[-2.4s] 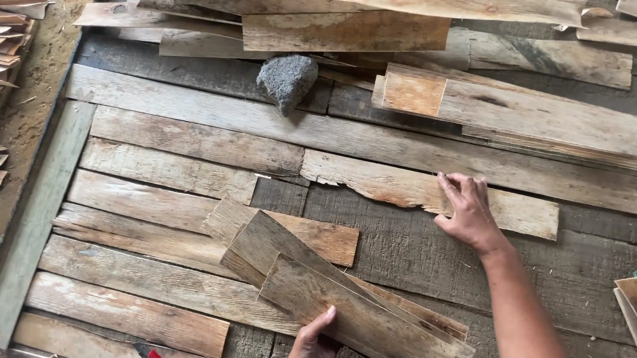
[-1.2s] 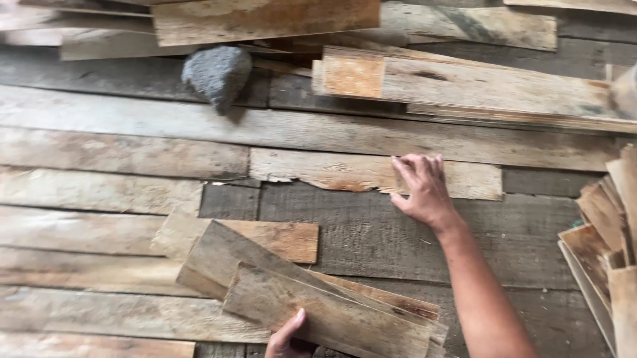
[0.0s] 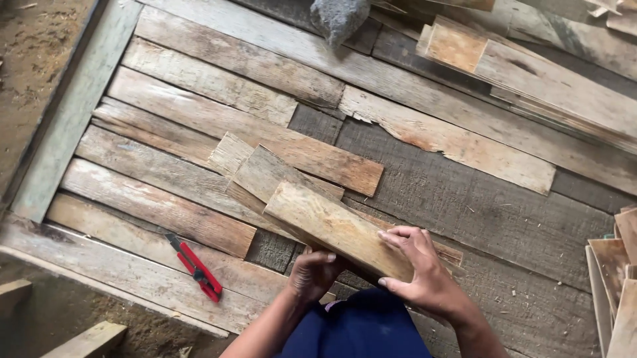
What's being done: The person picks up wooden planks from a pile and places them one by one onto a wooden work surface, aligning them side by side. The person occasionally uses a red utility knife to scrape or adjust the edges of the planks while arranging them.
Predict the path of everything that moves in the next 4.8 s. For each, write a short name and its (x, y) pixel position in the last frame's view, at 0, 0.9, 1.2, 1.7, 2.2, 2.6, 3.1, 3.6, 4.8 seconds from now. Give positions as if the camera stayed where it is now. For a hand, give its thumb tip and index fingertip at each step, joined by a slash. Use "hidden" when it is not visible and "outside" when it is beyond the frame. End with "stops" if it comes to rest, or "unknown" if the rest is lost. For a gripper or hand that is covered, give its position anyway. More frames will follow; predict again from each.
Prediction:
bunch of thin wooden planks: (333, 229) (328, 206) (324, 237) (325, 244) (326, 246) (328, 244) (332, 238) stops
light grey plank: hidden hidden hidden (355, 186) (385, 192) (401, 157) (391, 147) (392, 146) (380, 144)
left hand: (334, 258)/(340, 234) (324, 236)/(327, 215) (324, 254)/(332, 245) (326, 253)/(328, 251) (325, 243)/(330, 242) (323, 245)/(328, 243) (329, 243)/(334, 242) stops
right hand: (380, 283)/(380, 236) (378, 246)/(376, 205) (386, 241)/(393, 217) (418, 250)/(420, 245) (395, 235)/(394, 200) (404, 190)/(409, 145) (404, 178)/(397, 138) (405, 179)/(394, 140) (398, 174)/(392, 142)

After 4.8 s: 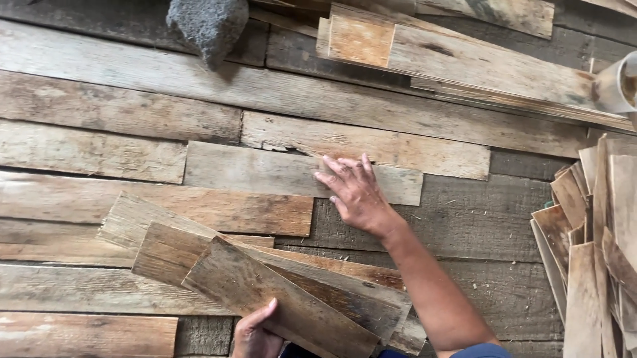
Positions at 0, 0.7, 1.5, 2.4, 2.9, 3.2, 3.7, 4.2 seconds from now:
bunch of thin wooden planks: (277, 293) (283, 299) outside outside (305, 336) (306, 331) (308, 329) (309, 324)
grey plank with dark stain: hidden hidden hidden (414, 235) (422, 223) (422, 225) (419, 221) (410, 221)
left hand: (274, 300)/(280, 291) (278, 299)/(287, 292) (287, 357)/(287, 338) outside/(288, 348) (295, 343)/(305, 334) (299, 338)/(306, 325) (302, 335)/(311, 324) (303, 333)/(305, 314)
right hand: (332, 203)/(315, 171) (333, 205)/(314, 171) outside/(352, 350) (463, 282)/(472, 247) (438, 265)/(444, 205) (435, 255)/(436, 204) (434, 254)/(433, 202) (431, 252)/(431, 200)

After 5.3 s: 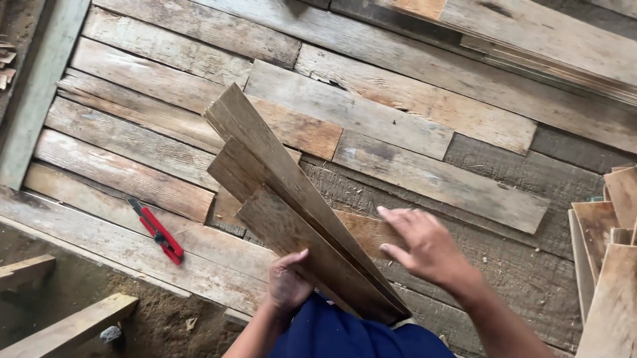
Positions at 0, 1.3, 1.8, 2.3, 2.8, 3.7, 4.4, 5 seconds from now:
bunch of thin wooden planks: (309, 244) (291, 259) (297, 249) (300, 246) (298, 246) (296, 243) (307, 276) (277, 302)
orange-brown plank: (358, 231) (391, 198) stops
long pale plank: hidden hidden hidden hidden hidden hidden (334, 198) (413, 252)
left hand: (306, 252)/(314, 246) (281, 261)/(288, 256) (288, 254)/(297, 248) (290, 251)/(300, 244) (286, 250)/(296, 245) (292, 244)/(303, 240) (289, 269)/(302, 258) (259, 298)/(271, 291)
right hand: (381, 253)/(379, 209) (418, 242)/(428, 194) (418, 242)/(427, 191) (415, 237)/(425, 193) (414, 238)/(426, 195) (408, 232)/(420, 204) (398, 269)/(390, 253) (442, 257)/(438, 251)

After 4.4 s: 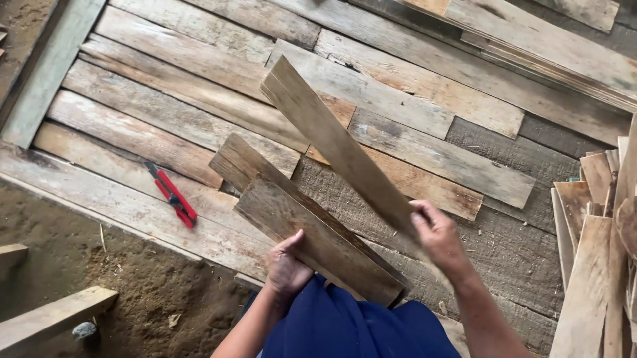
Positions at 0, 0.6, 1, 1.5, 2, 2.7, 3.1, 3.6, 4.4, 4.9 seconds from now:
bunch of thin wooden planks: (318, 242) (291, 262) (296, 250) (304, 240) (305, 238) (304, 235) (304, 234) (314, 238) (302, 266) (297, 270)
long pale plank: (353, 159) (417, 222) (418, 220) (410, 218) (409, 217) (405, 212) (406, 211) (412, 214) stops
left hand: (301, 233)/(314, 225) (273, 257)/(285, 252) (279, 247)/(287, 244) (289, 236)/(297, 234) (290, 234)/(300, 230) (289, 234)/(296, 229) (291, 232)/(298, 229) (300, 240)/(309, 231) (287, 272)/(292, 260) (284, 273)/(289, 258)
right hand: (411, 224)/(403, 211) (444, 227)/(440, 221) (440, 222)/(440, 216) (401, 239)/(413, 214) (398, 233)/(410, 212) (397, 231)/(409, 209) (398, 231)/(409, 210) (379, 245)/(374, 238) (363, 236)/(359, 230) (358, 223)/(355, 217)

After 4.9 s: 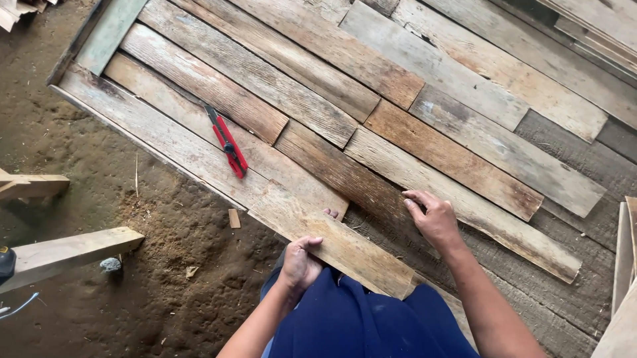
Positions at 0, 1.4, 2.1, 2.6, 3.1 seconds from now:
bunch of thin wooden planks: (331, 240) (333, 226) (332, 223) (338, 206) (337, 212)
left hand: (320, 239)/(323, 227) (319, 222)/(326, 218) (318, 219)/(324, 218) (324, 205)/(324, 205) (324, 207)/(325, 207)
right hand: (406, 201)/(403, 195) (406, 234)/(410, 209) (406, 233)/(409, 207) (403, 192)/(404, 185) (370, 168)/(373, 159)

